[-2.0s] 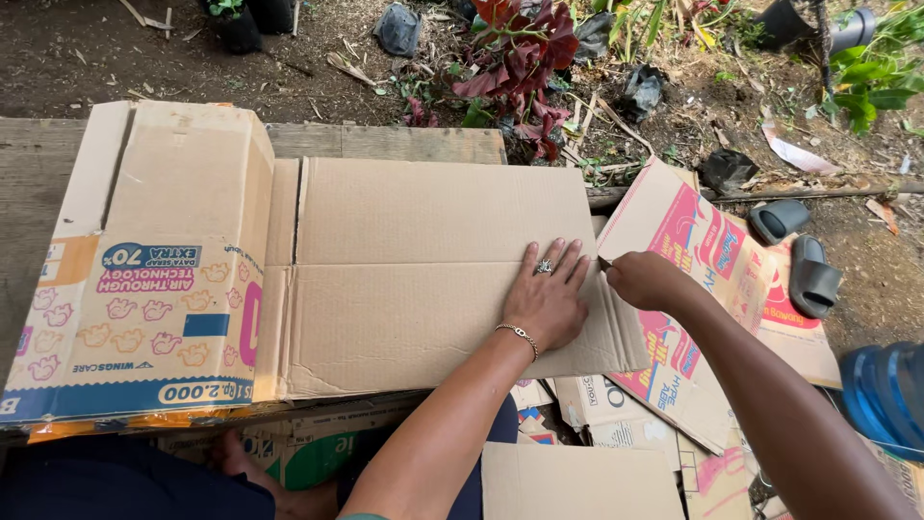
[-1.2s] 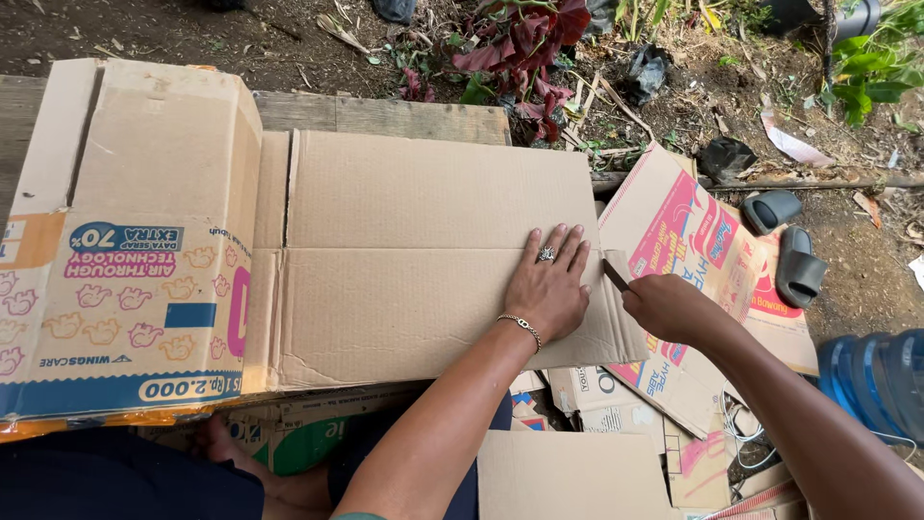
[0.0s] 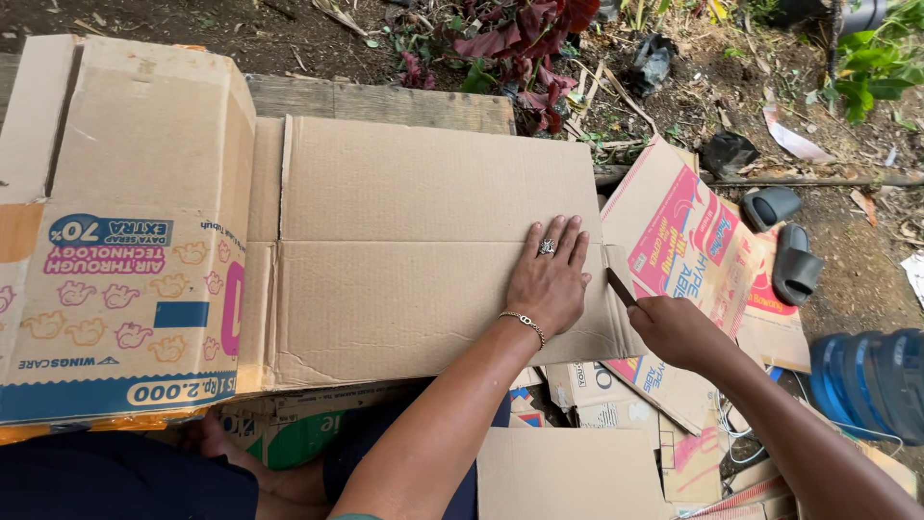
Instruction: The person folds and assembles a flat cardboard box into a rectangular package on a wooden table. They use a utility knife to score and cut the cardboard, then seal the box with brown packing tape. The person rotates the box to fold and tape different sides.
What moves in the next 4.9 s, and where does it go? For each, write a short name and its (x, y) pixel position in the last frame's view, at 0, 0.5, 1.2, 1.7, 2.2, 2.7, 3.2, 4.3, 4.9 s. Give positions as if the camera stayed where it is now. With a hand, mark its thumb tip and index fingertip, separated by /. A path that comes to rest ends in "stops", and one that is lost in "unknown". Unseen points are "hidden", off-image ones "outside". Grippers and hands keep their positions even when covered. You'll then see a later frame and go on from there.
bare metal cutter blade: (621, 287) (617, 270) (630, 298) (621, 291) (628, 315) (619, 297) (642, 347) (636, 464) (578, 234)
narrow cardboard strip: (624, 303) (624, 303) (624, 303) (624, 303) (624, 303) (624, 303) (624, 303) (629, 473) hidden
left hand: (587, 276)/(582, 230) (599, 277)/(589, 230) (592, 275)/(586, 230) (596, 276)/(588, 225) (594, 279)/(584, 229) (595, 274)/(585, 226) (596, 276)/(587, 227) (597, 273)/(587, 225) (524, 358)/(538, 353)
right hand: (634, 310)/(646, 327) (617, 280)/(629, 291) (644, 308)/(655, 328) (623, 299)/(633, 316) (644, 326)/(658, 348) (618, 307)/(629, 316) (652, 375)/(669, 394) (656, 485)/(670, 492) (585, 263)/(589, 245)

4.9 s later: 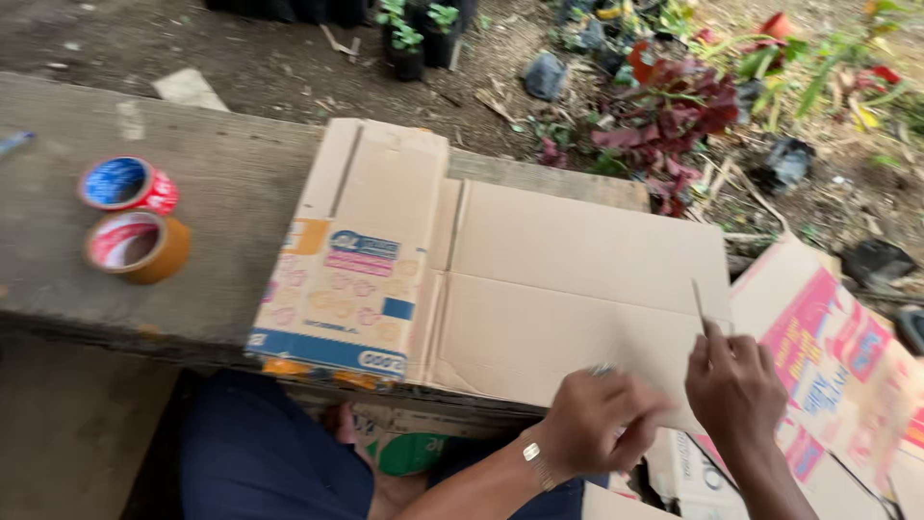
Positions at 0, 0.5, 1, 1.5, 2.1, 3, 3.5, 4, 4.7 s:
bare metal cutter blade: (700, 309) (633, 280) stops
left hand: (648, 409)/(664, 404) (294, 241)/(264, 191) (272, 230)/(323, 203) (371, 145)/(333, 118) (371, 154)/(367, 129) (401, 239)/(398, 162) (412, 238)/(392, 157) (410, 236)/(390, 159) (392, 198)/(362, 116)
right hand: (704, 339)/(709, 322) (510, 267)/(517, 239) (441, 275)/(461, 240) (424, 280)/(461, 227) (432, 154)/(468, 165) (424, 175)/(464, 167) (403, 421)/(434, 364) (401, 388)/(428, 336) (466, 284)/(482, 245)

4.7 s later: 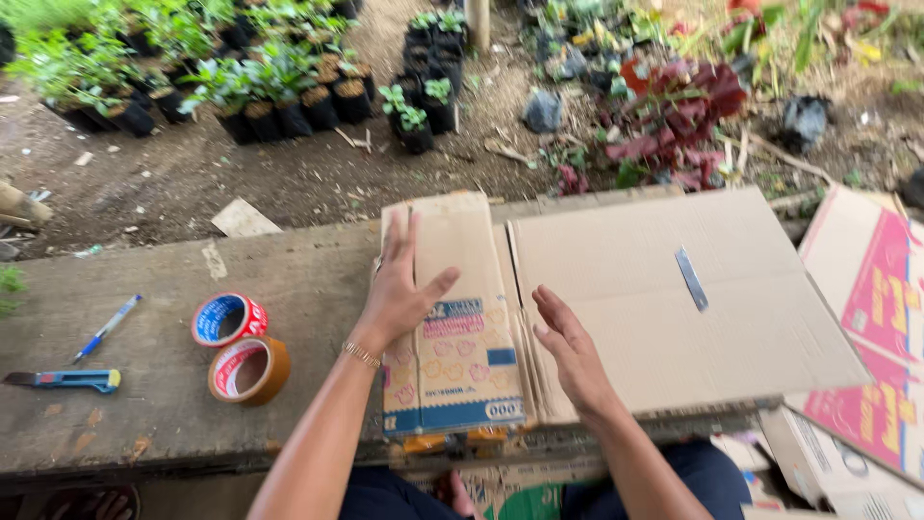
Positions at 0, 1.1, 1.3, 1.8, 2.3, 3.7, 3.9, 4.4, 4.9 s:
bare metal cutter blade: (693, 279) (693, 279) (693, 279) (693, 279) (693, 279) (676, 271) (569, 318) (578, 369) (512, 244)
left hand: (458, 274)/(411, 211) (359, 234)/(397, 211) (364, 224)/(403, 197) (428, 264)/(392, 224) (365, 346)/(398, 305) (482, 294)/(429, 247) (482, 293)/(427, 245) (480, 293)/(427, 245) (477, 301)/(422, 252)
right hand: (542, 333)/(543, 293) (532, 226)/(499, 217) (518, 223)/(499, 209) (524, 245)/(500, 233) (528, 326)/(516, 293) (653, 294)/(681, 276) (576, 352)/(588, 332) (601, 389)/(594, 371) (510, 263)/(518, 238)

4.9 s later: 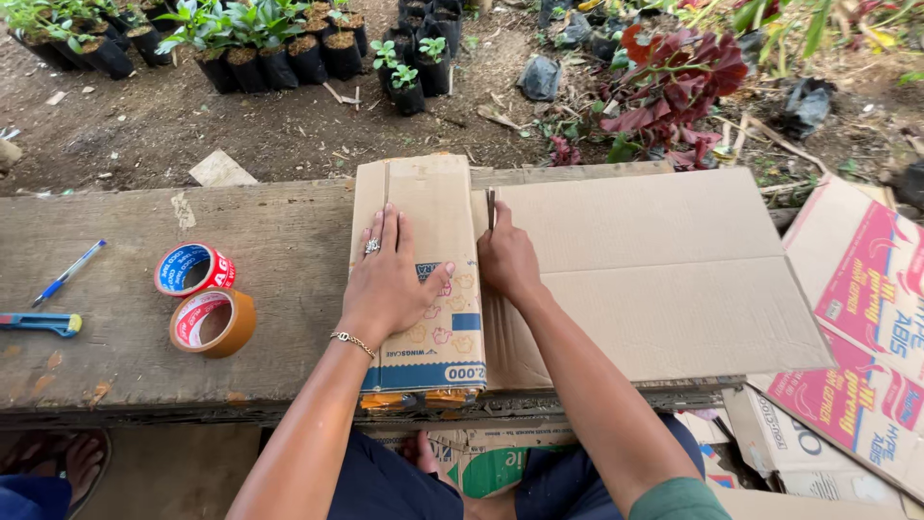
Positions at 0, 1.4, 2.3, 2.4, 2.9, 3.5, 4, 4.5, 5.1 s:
printed cardboard box with long flap: (419, 274) (424, 274) (422, 267) (422, 268) (420, 274) (424, 271) (426, 269) (429, 265) (436, 262)
bare metal cutter blade: (491, 211) (483, 199) (499, 452) (511, 412) (489, 206) (481, 219) (492, 392) (630, 313) (646, 297)
left hand: (449, 266)/(395, 212) (455, 267)/(401, 213) (453, 259)/(400, 207) (454, 259)/(400, 207) (451, 266)/(397, 211) (455, 267)/(399, 211) (458, 261)/(403, 207) (461, 257)/(410, 207) (428, 220)/(366, 176)
right hand: (489, 231)/(500, 206) (479, 215)/(470, 210) (515, 438)/(493, 409) (538, 417)/(516, 394) (492, 222)/(492, 202) (486, 229)/(473, 218) (522, 415)/(509, 372) (666, 314)/(674, 300) (536, 224)/(535, 243)

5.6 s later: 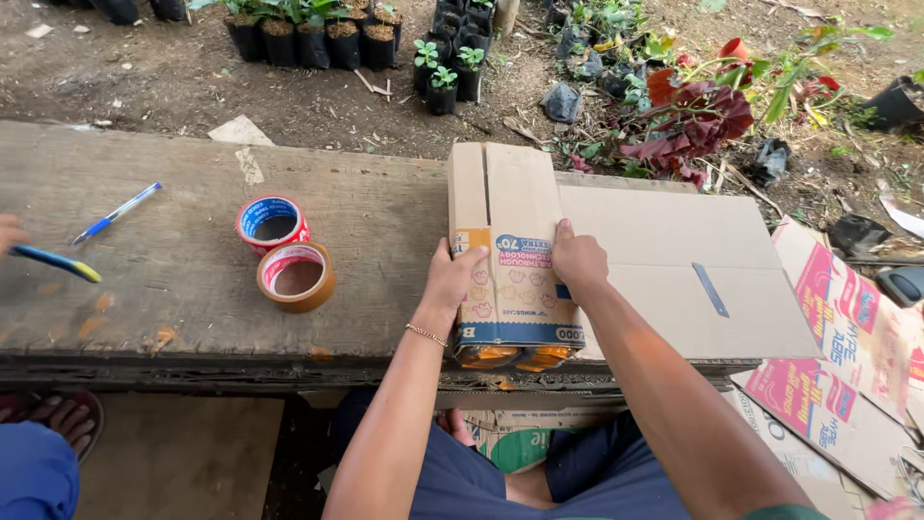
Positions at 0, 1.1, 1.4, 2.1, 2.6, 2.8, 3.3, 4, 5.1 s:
printed cardboard box with long flap: (513, 248) (519, 246) (528, 242) (558, 248) (556, 251) (554, 246) (551, 246) (541, 250) (557, 227)
left hand: (486, 242)/(467, 231) (464, 252)/(510, 255) (489, 246)/(535, 254) (552, 273)/(512, 230) (503, 292)/(502, 255) (500, 284)/(501, 246) (486, 215)/(497, 202) (495, 176)/(492, 160) (547, 221)/(526, 196)
right hand: (563, 219)/(568, 255) (558, 249)/(533, 275) (557, 249)/(532, 271) (575, 247)/(572, 269) (601, 305)/(543, 298) (602, 299)/(551, 283) (594, 240)/(545, 228) (566, 204)/(521, 209) (597, 327)/(556, 328)

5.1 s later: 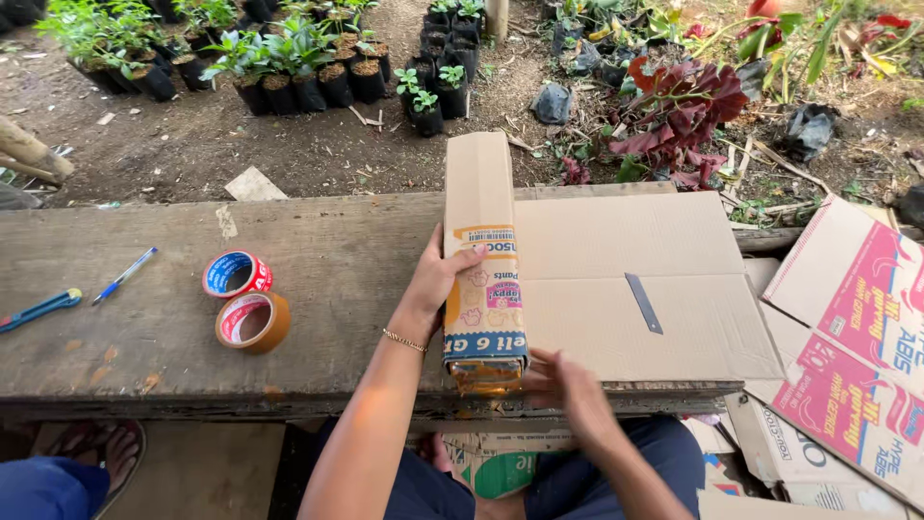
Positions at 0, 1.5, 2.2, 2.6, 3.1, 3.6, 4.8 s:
bare metal cutter blade: (644, 303) (510, 215) (512, 218) (526, 310) (526, 381) (555, 287) (700, 282)
right hand: (562, 348)/(528, 349) (511, 230)/(517, 202) (504, 224)/(496, 208) (512, 332)/(507, 306) (539, 417)/(531, 378) (559, 307)/(562, 279) (711, 318)/(716, 281)

